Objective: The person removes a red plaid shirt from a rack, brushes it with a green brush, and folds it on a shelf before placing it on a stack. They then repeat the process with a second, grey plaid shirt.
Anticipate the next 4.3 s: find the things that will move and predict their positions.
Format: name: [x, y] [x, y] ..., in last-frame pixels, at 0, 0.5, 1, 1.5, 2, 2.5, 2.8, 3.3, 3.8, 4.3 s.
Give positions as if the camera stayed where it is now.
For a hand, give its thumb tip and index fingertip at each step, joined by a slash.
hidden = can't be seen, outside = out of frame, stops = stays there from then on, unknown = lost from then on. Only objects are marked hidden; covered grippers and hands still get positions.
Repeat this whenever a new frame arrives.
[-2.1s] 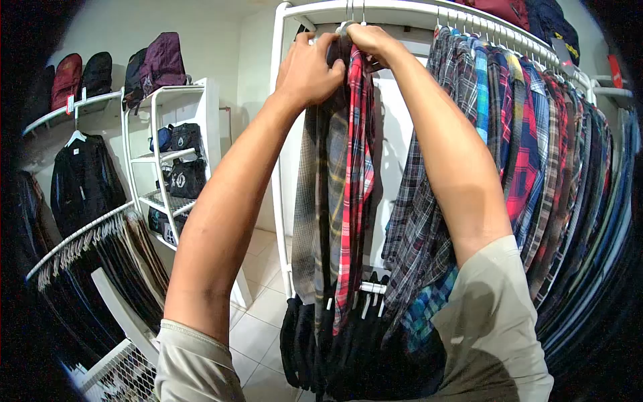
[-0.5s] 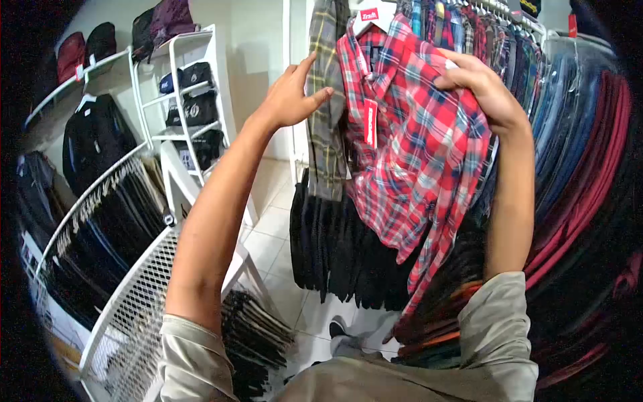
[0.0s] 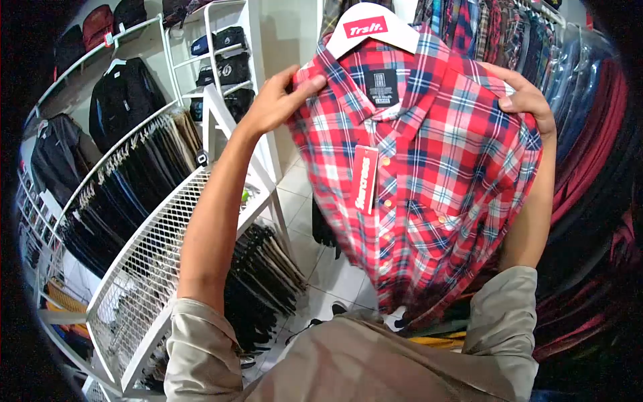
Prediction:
red plaid shirt: [412, 186] [326, 261] [249, 277] [242, 254] [228, 332] outside outside outside outside outside
white hanger with red logo: [366, 27] [294, 147] [218, 241] [204, 250] [182, 353] outside hidden hidden hidden hidden
green brush: [245, 196] [245, 196] [245, 196] [230, 193] [204, 249] outside [157, 382] outside outside outside
left hand: [321, 81]/[312, 81] [232, 204]/[237, 211] [220, 245]/[209, 258] [207, 248]/[202, 265] [185, 356]/[191, 359] outside unknown
right hand: [506, 98]/[472, 65] [387, 163]/[396, 144] [266, 213]/[262, 203] [231, 201]/[229, 183] [205, 255]/[196, 233] outside [161, 388]/[141, 368] outside/[141, 391] outside outside

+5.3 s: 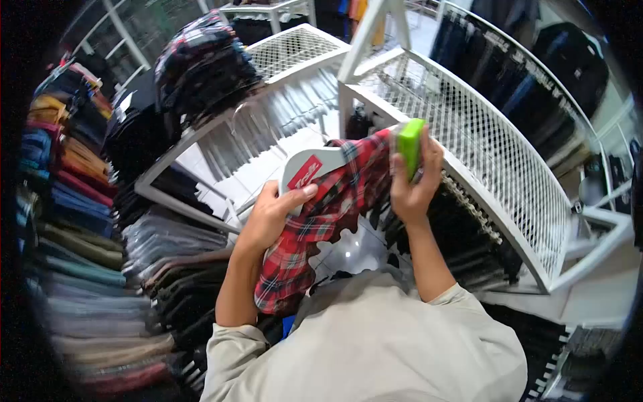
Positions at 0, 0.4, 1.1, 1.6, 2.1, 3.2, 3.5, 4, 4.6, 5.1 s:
red plaid shirt: [323, 216] [444, 213] [525, 237] [521, 231] [526, 246] [399, 234] [346, 219] [302, 201] [313, 201] [321, 203]
white hanger with red logo: [304, 170] [458, 153] [544, 187] [543, 192] [544, 203] [381, 165] [324, 161] [269, 157] [282, 153] [277, 161]
green brush: [409, 146] [535, 207] [559, 247] [545, 234] [556, 244] [510, 197] [370, 185] [329, 189] [344, 139] [366, 126]
left hand: [310, 188]/[313, 195] [461, 168]/[454, 175] [543, 195]/[539, 204] [541, 196]/[538, 201] [542, 209]/[538, 215] [385, 182]/[381, 177] [328, 176]/[334, 175] [271, 168]/[277, 165] [287, 167]/[294, 166] [288, 179]/[288, 174]
right hand: [393, 155]/[424, 126] [525, 205]/[550, 199] [552, 244]/[570, 244] [531, 236]/[554, 228] [544, 246]/[565, 236] [503, 194]/[524, 187] [363, 202]/[385, 166] [331, 207]/[333, 171] [340, 152]/[354, 117] [360, 133]/[371, 109]

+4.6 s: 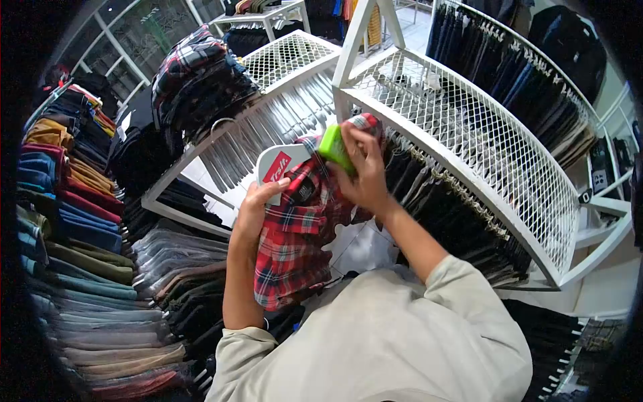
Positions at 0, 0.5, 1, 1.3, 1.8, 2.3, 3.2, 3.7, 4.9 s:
red plaid shirt: [309, 211] [318, 213] [315, 213] [291, 210] [282, 197] [287, 208] [273, 193] [277, 193] [284, 180]
white hanger with red logo: [276, 166] [272, 174] [270, 174] [262, 152] [269, 138] [264, 133] [246, 122] [248, 122] [251, 131]
green brush: [337, 147] [361, 131] [367, 137] [310, 198] [301, 197] [289, 171] [286, 176] [281, 167] [286, 267]
left hand: [281, 180]/[289, 177] [284, 191]/[285, 185] [277, 188]/[273, 184] [266, 164]/[276, 168] [272, 155]/[279, 153] [267, 144]/[275, 141] [249, 137]/[257, 137] [253, 133]/[263, 136] [255, 139]/[263, 142]
right hand: [334, 161]/[345, 124] [355, 138]/[365, 114] [356, 143]/[377, 118] [312, 218]/[313, 181] [298, 215]/[303, 178] [287, 188]/[294, 151] [286, 193]/[293, 156] [282, 183]/[289, 147] [297, 264]/[280, 248]

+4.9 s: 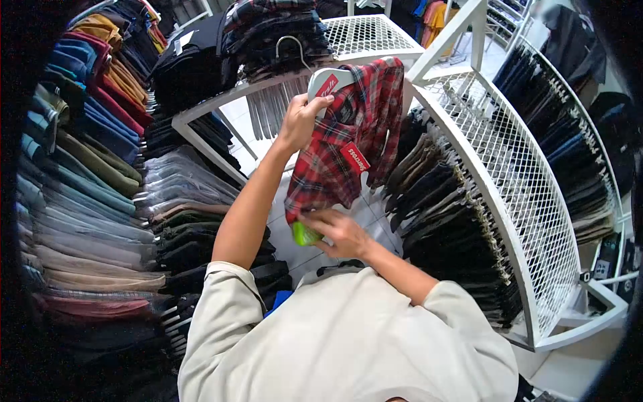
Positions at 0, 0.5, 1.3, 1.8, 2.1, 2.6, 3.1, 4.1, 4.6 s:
red plaid shirt: [340, 146] [339, 153] [350, 196] [340, 206] [336, 188] [352, 168] [321, 167] [337, 174] [337, 167]
white hanger with red logo: [325, 86] [331, 88] [366, 137] [331, 148] [310, 157] [324, 182] [330, 190] [336, 197] [302, 141]
green brush: [306, 232] [322, 210] [397, 175] [357, 151] [404, 116] [412, 116] [368, 141] [410, 134] [341, 192]
left hand: [328, 96]/[332, 102] [334, 105]/[332, 109] [346, 135]/[343, 108] [339, 142]/[341, 153] [324, 163]/[323, 155] [314, 194]/[334, 160] [315, 196]/[338, 177] [318, 202]/[343, 185] [313, 139]/[314, 133]
right hand: [317, 233]/[309, 211] [323, 221]/[324, 191] [372, 194]/[374, 175] [351, 159]/[366, 129] [396, 114]/[411, 99] [409, 120]/[419, 100] [365, 154]/[365, 126] [406, 143]/[419, 123] [334, 210]/[350, 176]

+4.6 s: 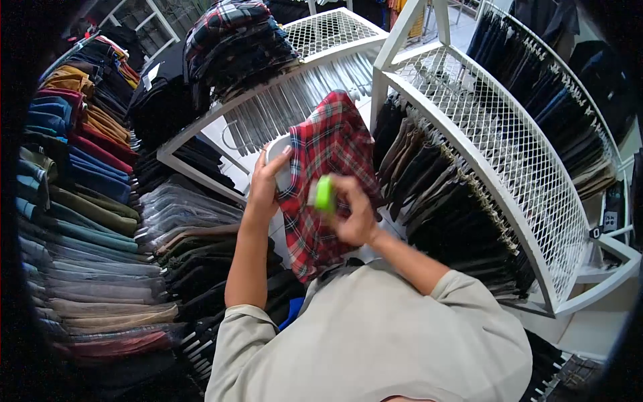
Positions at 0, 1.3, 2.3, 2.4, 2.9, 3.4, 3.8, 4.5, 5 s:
red plaid shirt: [316, 171] [313, 201] [313, 179] [308, 184] [311, 195] [307, 187] [301, 165] [307, 195] [343, 210]
white hanger with red logo: [277, 153] [286, 119] [271, 140] [270, 143] [278, 151] [273, 163] [254, 135] [281, 151] [327, 129]
green brush: [325, 195] [318, 175] [337, 99] [315, 124] [308, 138] [356, 103] [290, 249] [321, 119] [362, 166]
left hand: [286, 149]/[288, 142] [297, 119]/[286, 117] [266, 127]/[281, 121] [264, 126]/[278, 121] [277, 137]/[293, 133] [270, 150]/[285, 150] [253, 124]/[264, 119] [278, 140]/[291, 137] [315, 114]/[318, 108]
right hand: [321, 214]/[331, 178] [329, 196]/[309, 161] [331, 114]/[340, 81] [315, 140]/[319, 102] [317, 150]/[313, 114] [350, 116]/[359, 91] [304, 255]/[284, 231] [325, 131]/[327, 100] [334, 192]/[363, 142]

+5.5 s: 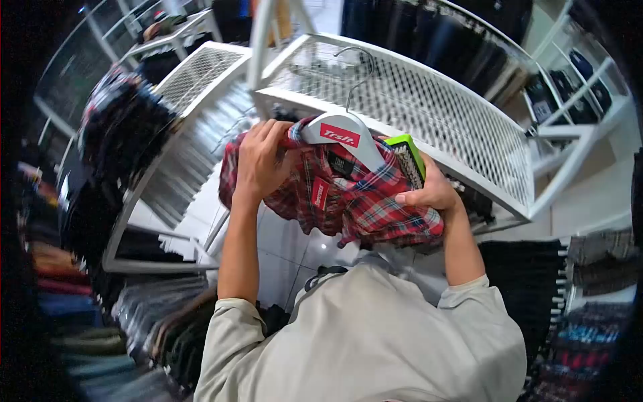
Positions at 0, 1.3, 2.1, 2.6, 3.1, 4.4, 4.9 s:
red plaid shirt: [337, 201] [438, 142] [410, 101] [399, 109] [401, 105] [405, 101] [409, 103]
white hanger with red logo: [340, 134] [449, 89] [432, 37] [429, 51] [432, 52] [435, 51] hidden
green brush: [406, 159] [523, 189] stops
left hand: [294, 149]/[292, 127] [388, 96]/[375, 75] [402, 34]/[384, 30] [401, 41]/[383, 39] [394, 33]/[390, 39] [413, 35]/[401, 41] [410, 33]/[405, 36]
right hand: [395, 202]/[387, 144] [488, 149]/[496, 140] [457, 64]/[462, 69] [429, 35]/[437, 34] [428, 34]/[430, 31] [435, 31]/[434, 29] [427, 58]/[424, 59]

